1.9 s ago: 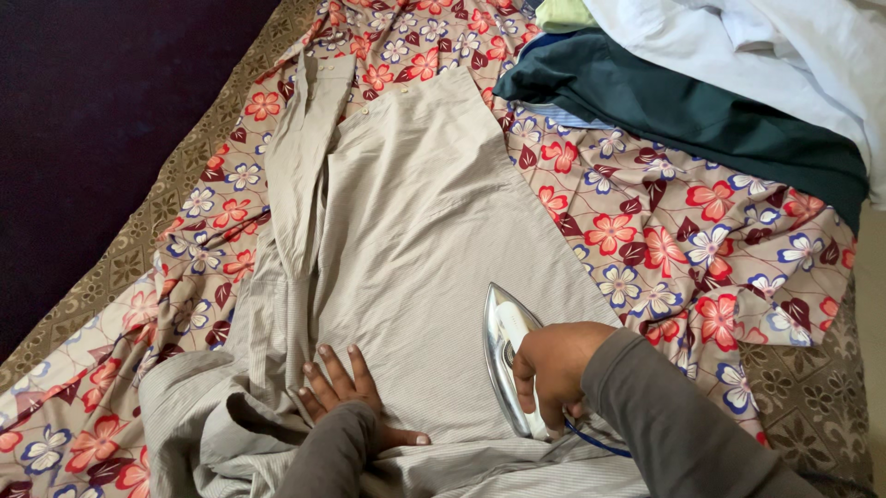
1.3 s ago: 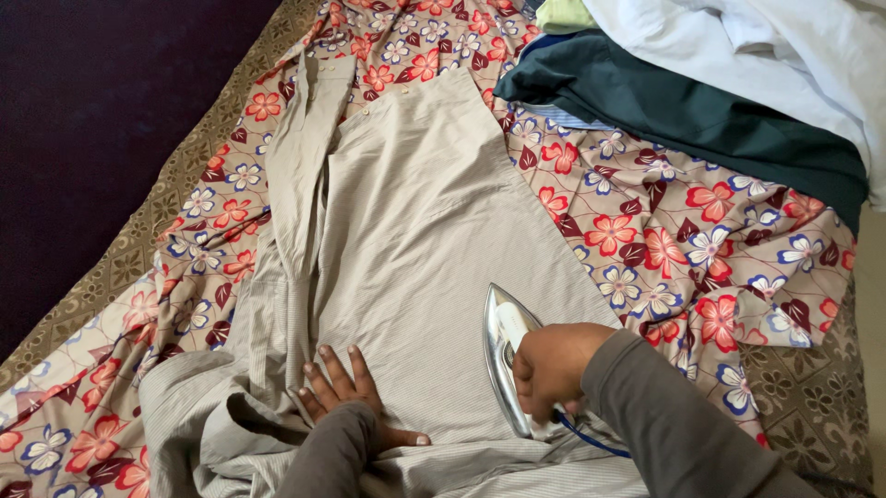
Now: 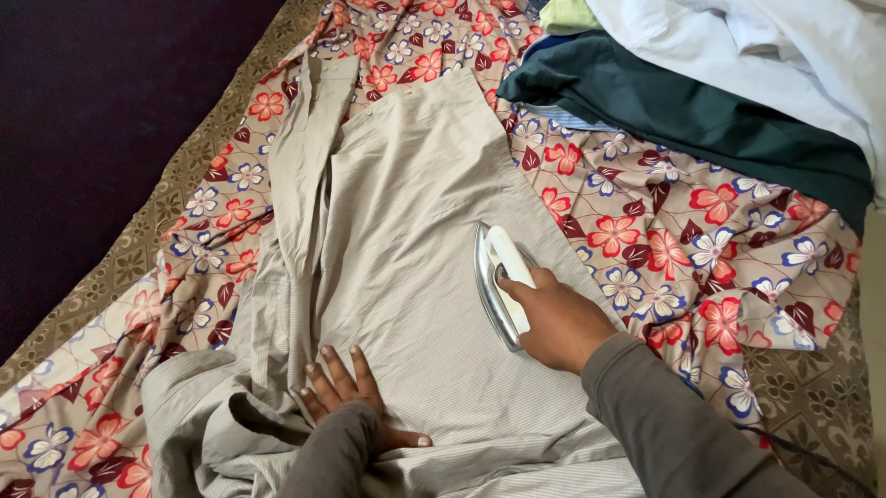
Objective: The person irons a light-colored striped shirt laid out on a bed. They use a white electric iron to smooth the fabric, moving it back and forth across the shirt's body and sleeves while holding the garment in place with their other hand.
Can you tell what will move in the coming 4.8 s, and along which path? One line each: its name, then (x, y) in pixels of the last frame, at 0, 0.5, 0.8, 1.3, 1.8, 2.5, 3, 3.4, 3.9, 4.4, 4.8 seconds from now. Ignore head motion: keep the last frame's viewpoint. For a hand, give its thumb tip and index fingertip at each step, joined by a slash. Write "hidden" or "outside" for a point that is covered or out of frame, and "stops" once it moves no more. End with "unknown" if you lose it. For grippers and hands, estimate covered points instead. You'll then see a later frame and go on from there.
white electric iron with blue cord: (508, 285) (500, 307) (482, 357) (481, 312) (515, 278) (504, 280) (455, 341) (442, 350) (463, 293) (470, 294) (465, 353)
right hand: (527, 341)/(505, 283) (538, 352)/(496, 311) (552, 367)/(485, 372) (502, 366)/(470, 311) (513, 324)/(510, 268) (527, 318)/(506, 286) (506, 352)/(452, 350) (496, 357)/(449, 359) (468, 337)/(458, 302) (466, 350)/(461, 308) (483, 425)/(449, 370)

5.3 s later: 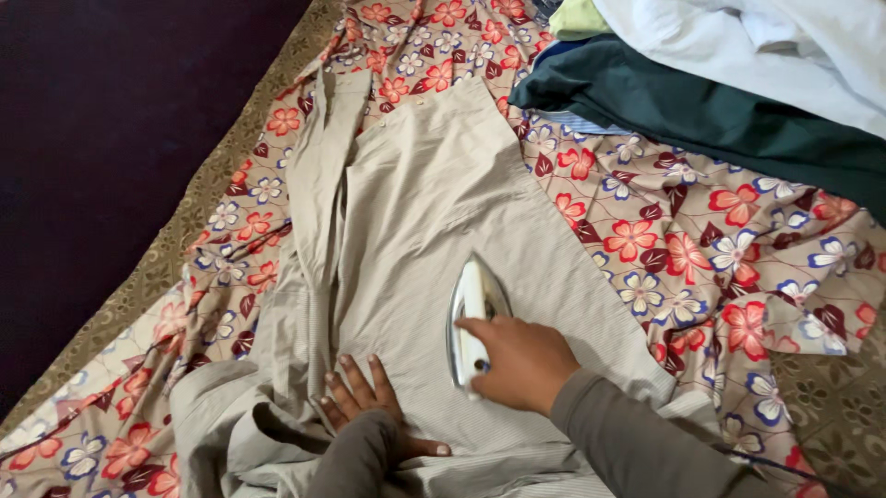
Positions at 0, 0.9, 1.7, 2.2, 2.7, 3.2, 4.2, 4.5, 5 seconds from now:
white electric iron with blue cord: (478, 322) (497, 281) (442, 351) (438, 355) (471, 293) (528, 258) (536, 343) (517, 300) (465, 351)
left hand: (450, 448)/(367, 356) (445, 451)/(363, 355) (447, 450)/(363, 354) (448, 450)/(363, 353) (447, 448)/(363, 355) (447, 452)/(363, 354) (447, 450)/(362, 356) (448, 450)/(363, 354) (428, 424)/(372, 353)
right hand: (474, 384)/(460, 321) (504, 326)/(492, 303) (484, 372)/(474, 370) (480, 372)/(467, 365) (478, 337)/(475, 311) (514, 295)/(521, 266) (558, 416)/(535, 380) (536, 345)/(508, 295) (486, 388)/(459, 335)

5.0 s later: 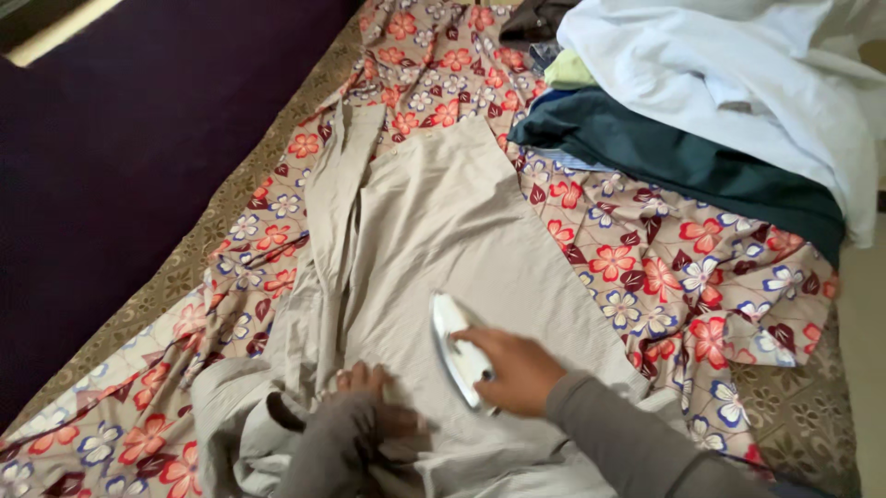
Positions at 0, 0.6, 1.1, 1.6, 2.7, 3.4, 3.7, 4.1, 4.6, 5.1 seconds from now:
white electric iron with blue cord: (462, 351) (430, 394) (389, 346) (377, 379) (379, 372) (383, 336) (384, 356) (384, 361) (392, 334) (401, 381)
left hand: (423, 423)/(372, 358) (450, 373)/(388, 375) (388, 362)/(355, 314) (367, 385)/(339, 343) (363, 385)/(349, 381) (375, 353)/(355, 319) (358, 356)/(351, 346) (362, 371)/(355, 358) (373, 361)/(370, 314) (381, 420)/(375, 341)
right hand: (480, 384)/(458, 337) (561, 458)/(545, 407) (575, 440)/(564, 428) (530, 479)/(519, 460) (504, 434)/(494, 419) (511, 386)/(508, 363) (502, 375)/(500, 359) (500, 370)/(497, 358) (502, 380)/(500, 365) (521, 413)/(522, 409)

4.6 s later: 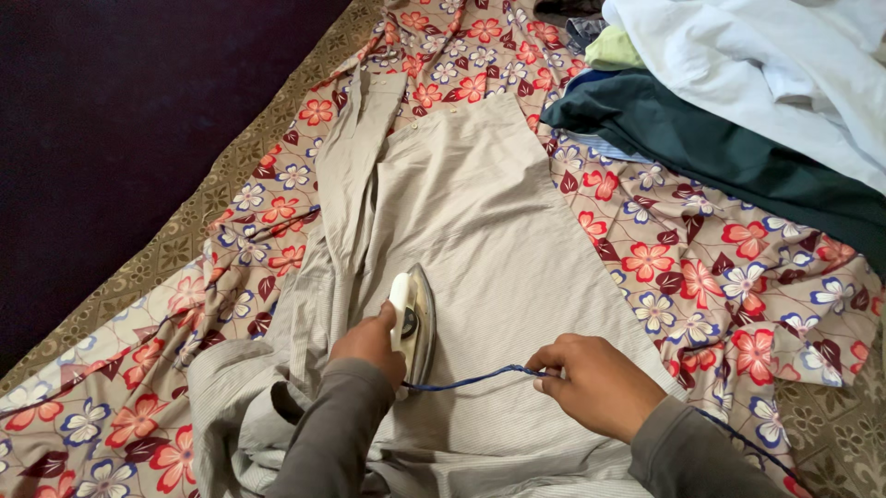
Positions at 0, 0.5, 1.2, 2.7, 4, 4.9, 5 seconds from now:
white electric iron with blue cord: (411, 325) (420, 376) (438, 311) (428, 328) (428, 354) (449, 313) (452, 313)
left hand: (390, 353)/(388, 302) (399, 418)/(393, 331) (432, 334)/(414, 285) (416, 361)/(398, 361) (394, 390)/(391, 369) (423, 339)/(425, 298) (427, 336)/(427, 296)
right hand: (535, 385)/(531, 368) (552, 421)/(552, 416) (548, 442)/(545, 376) (533, 395)/(565, 292) (555, 440)/(551, 361) (547, 435)/(547, 361) (546, 436)/(546, 362)

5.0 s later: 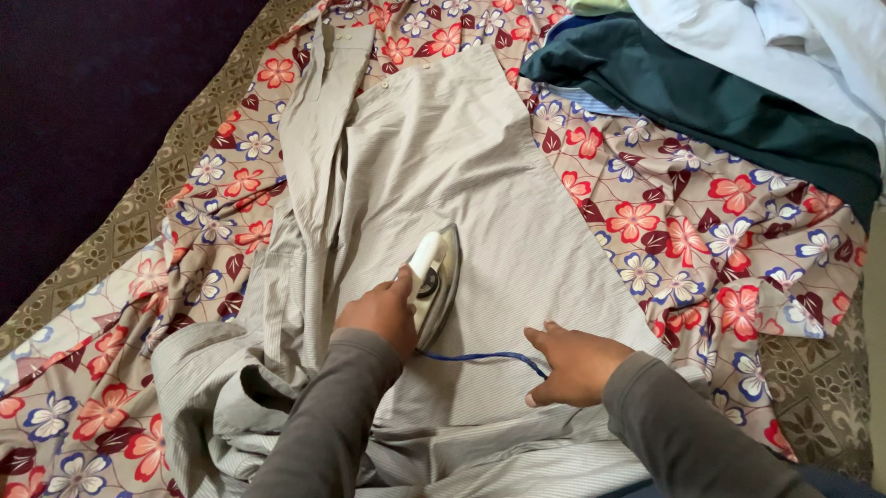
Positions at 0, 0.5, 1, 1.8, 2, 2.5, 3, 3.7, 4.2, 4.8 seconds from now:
white electric iron with blue cord: (433, 284) (471, 300) (481, 304) (543, 248) (518, 255) (446, 302) (508, 243) (559, 302) (555, 307) (539, 251)
left hand: (408, 309)/(407, 267) (467, 333)/(467, 280) (437, 370)/(410, 307) (407, 410)/(342, 317) (413, 416)/(340, 316) unknown
right hand: (532, 403)/(531, 329) (490, 339)/(496, 275) (501, 333)/(485, 283) (553, 272)/(555, 230) (545, 273)/(531, 236) (500, 308)/(455, 285) (540, 265)/(531, 225) (594, 366)/(584, 299) (588, 351)/(594, 315) (545, 296)/(543, 250)

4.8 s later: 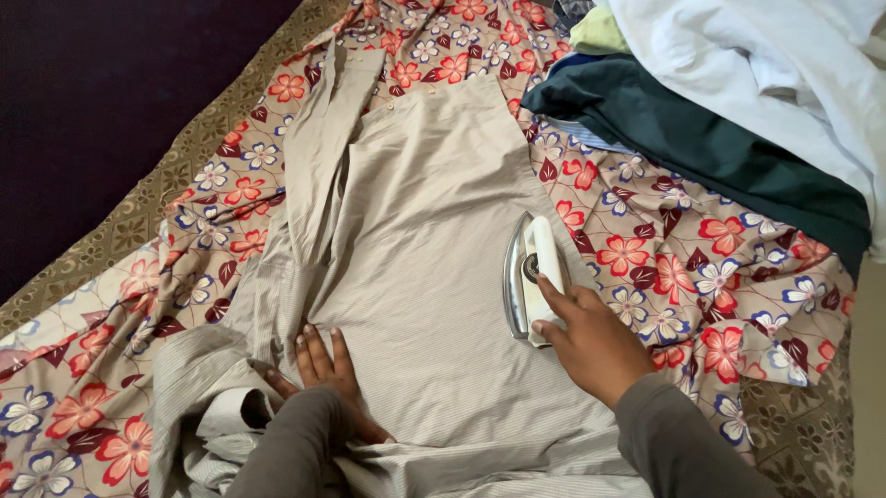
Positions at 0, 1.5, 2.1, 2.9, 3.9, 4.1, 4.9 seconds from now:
white electric iron with blue cord: (534, 277) (451, 320) (521, 264) (559, 322) (545, 258) (544, 258) (554, 343)
left hand: (390, 436)/(329, 333) (375, 402)/(333, 330) (390, 439)/(331, 328) (356, 384)/(332, 315) (384, 423)/(331, 325) (391, 433)/(331, 328) (393, 440)/(331, 329)
right hand: (538, 321)/(539, 276) (487, 353)/(475, 301) (523, 302)/(549, 251) (593, 386)/(550, 319) (557, 291)/(553, 256) (557, 292)/(551, 257) (587, 408)/(559, 378)

